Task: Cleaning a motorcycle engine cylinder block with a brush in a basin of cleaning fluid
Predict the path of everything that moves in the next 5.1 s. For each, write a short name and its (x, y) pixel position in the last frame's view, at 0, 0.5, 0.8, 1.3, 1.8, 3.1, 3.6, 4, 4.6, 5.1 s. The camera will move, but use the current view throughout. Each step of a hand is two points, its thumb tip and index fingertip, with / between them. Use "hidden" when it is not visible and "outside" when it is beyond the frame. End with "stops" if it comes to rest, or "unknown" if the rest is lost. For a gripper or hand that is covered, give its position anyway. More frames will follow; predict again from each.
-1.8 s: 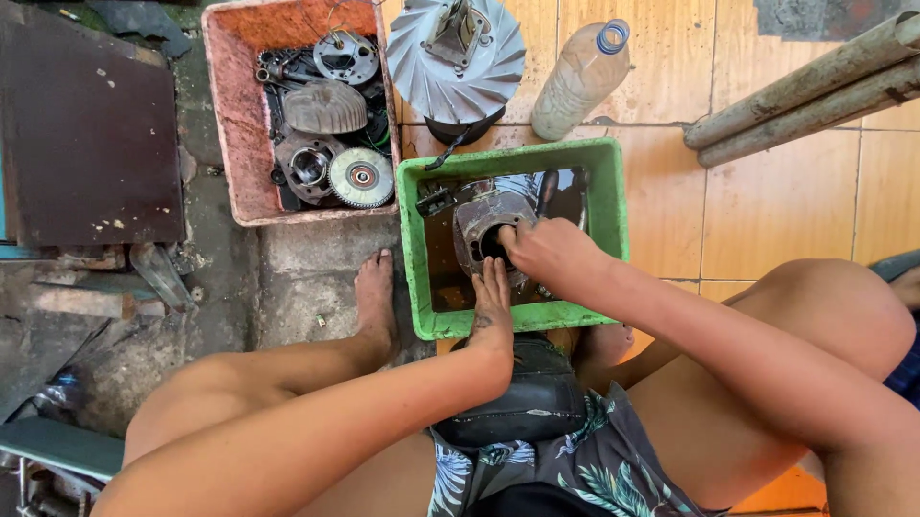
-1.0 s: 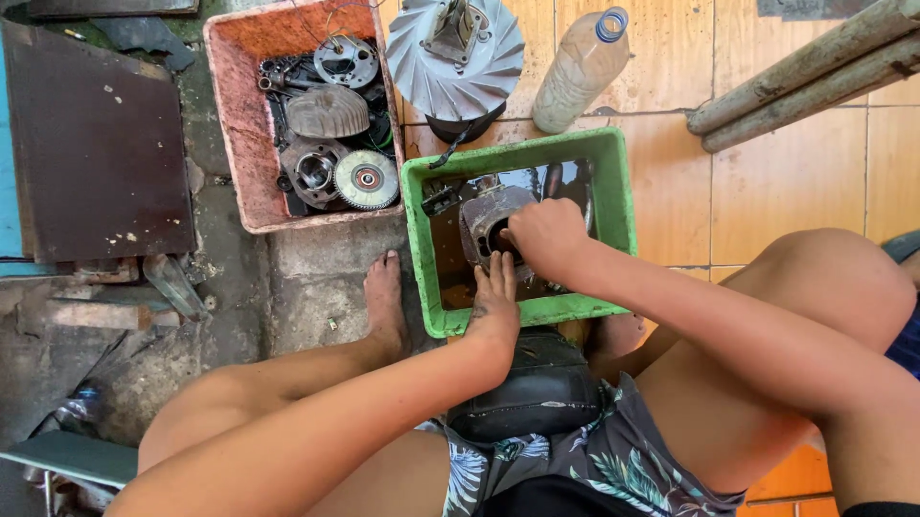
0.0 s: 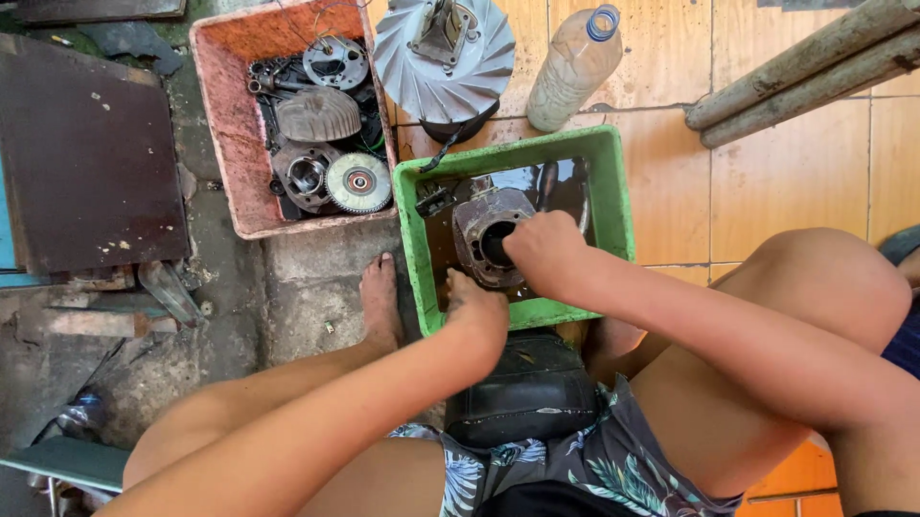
orange-handled paintbrush: (513, 234) (502, 240) (514, 239) (516, 249) (527, 256) (490, 191) (503, 178) (513, 177) (563, 189) (560, 205)
left hand: (479, 319)/(472, 308) (435, 263)/(435, 249) (489, 275)/(477, 224) (498, 270)/(481, 212) (481, 284)/(476, 216) (542, 235)/(454, 230) (541, 236)/(449, 226) (540, 234)/(450, 227) stops
right hand: (522, 249)/(524, 255) (506, 242)/(516, 252) (525, 241)/(526, 259) (530, 252)/(523, 271) (562, 264)/(568, 270) (488, 193)/(486, 182) (493, 182)/(496, 182) (504, 184)/(507, 179) (543, 204)/(548, 201) (547, 215)/(548, 212)

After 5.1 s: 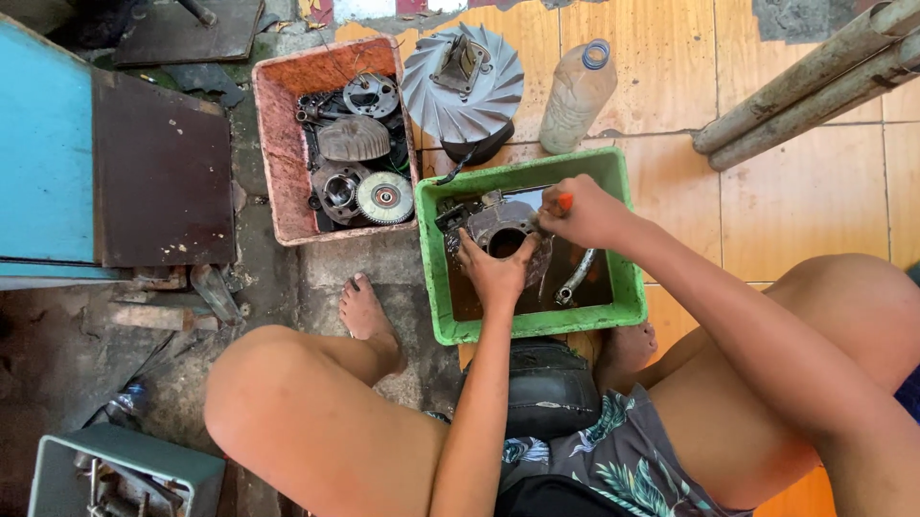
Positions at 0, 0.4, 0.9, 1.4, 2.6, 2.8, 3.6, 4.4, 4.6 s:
orange-handled paintbrush: (555, 210) (552, 195) (554, 203) (538, 222) (502, 181) (499, 176) (497, 184) (492, 191) (496, 182)
right hand: (543, 219)/(544, 216) (533, 207)/(536, 205) (541, 221)/(549, 218) (525, 230)/(530, 224) (482, 198)/(484, 191) (486, 190)/(488, 179) (483, 203)/(484, 192) (477, 217)/(480, 203) (485, 191)/(487, 193)

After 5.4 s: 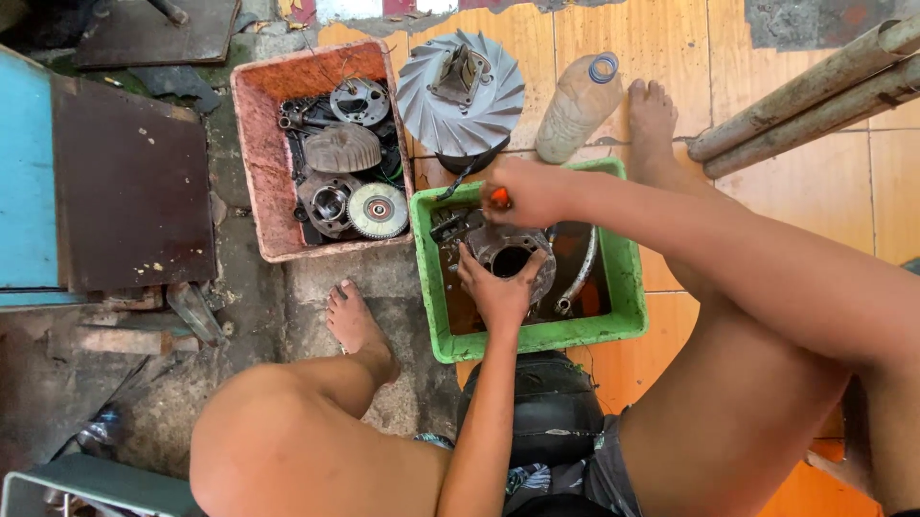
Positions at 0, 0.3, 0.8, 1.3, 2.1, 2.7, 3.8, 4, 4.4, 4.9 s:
orange-handled paintbrush: (497, 203) (486, 216) (487, 208) (516, 201) (566, 217) (563, 254) (552, 282) (563, 251) (556, 284) (557, 258)
left hand: (540, 253)/(459, 244) (536, 250)/(457, 243) (539, 251)/(456, 244) (542, 255)/(460, 244) (516, 246)/(463, 248) (505, 244)/(460, 251) (517, 235)/(468, 244) (511, 238)/(465, 246) stops
right hand: (486, 220)/(491, 211) (476, 229)/(480, 222) (497, 212)/(498, 205) (510, 219)/(513, 214) (545, 231)/(548, 230) (553, 273)/(546, 270) (542, 303)/(542, 303) (565, 261)/(577, 255) (540, 307)/(550, 308) (563, 264)/(566, 263)

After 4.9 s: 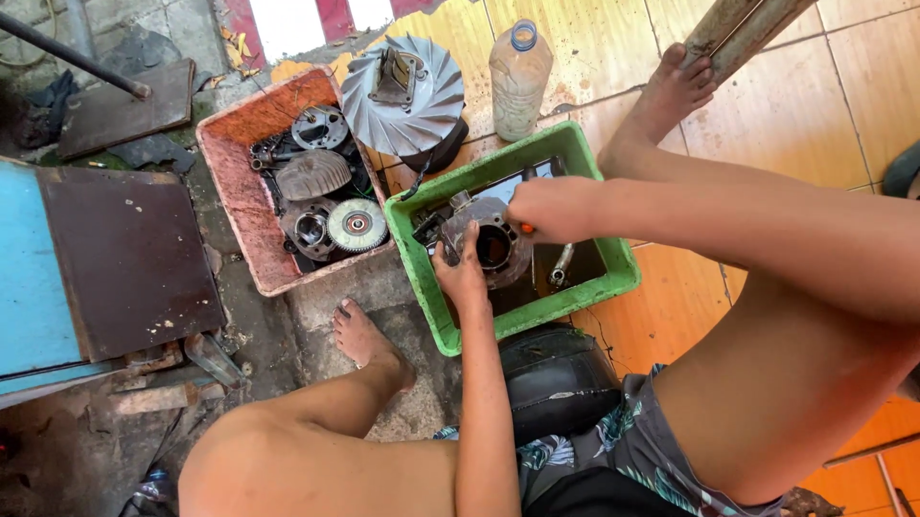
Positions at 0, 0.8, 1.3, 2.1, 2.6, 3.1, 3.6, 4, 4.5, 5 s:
orange-handled paintbrush: (525, 228) (520, 256) (525, 231) (518, 229) (522, 208) (504, 191) (492, 175) (495, 176) (470, 175) (467, 189)
right hand: (532, 233)/(535, 231) (513, 276)/(518, 276) (526, 248)/(527, 246) (517, 244)/(518, 243) (514, 221)/(516, 217) (498, 202)/(500, 195) (487, 183)/(489, 181) (476, 198)/(491, 198) (455, 195)/(458, 186) (466, 208)/(465, 188)

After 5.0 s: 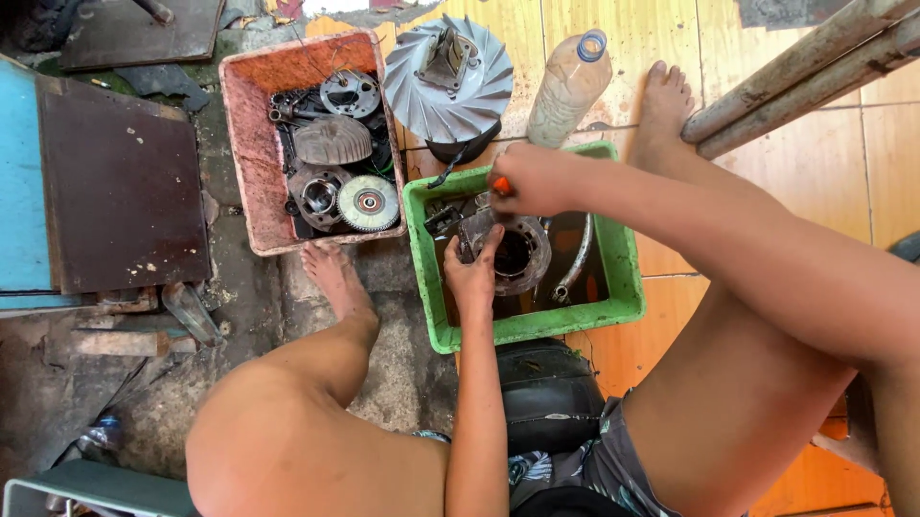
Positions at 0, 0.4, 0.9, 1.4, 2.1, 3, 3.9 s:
orange-handled paintbrush: (499, 190) (502, 186) (502, 183) (494, 192) (481, 189) (482, 193) (450, 204)
left hand: (501, 225)/(455, 237) (502, 226)/(456, 237) (508, 246)/(457, 239) (508, 254)/(457, 229) (511, 255)/(462, 229) (507, 254)/(458, 228) (501, 252)/(460, 227)
right hand: (494, 209)/(495, 188) (505, 205)/(510, 187) (494, 201)/(511, 190) (496, 211)/(513, 195) (474, 209)/(497, 198) (481, 218)/(489, 206) (457, 219)/(474, 225)

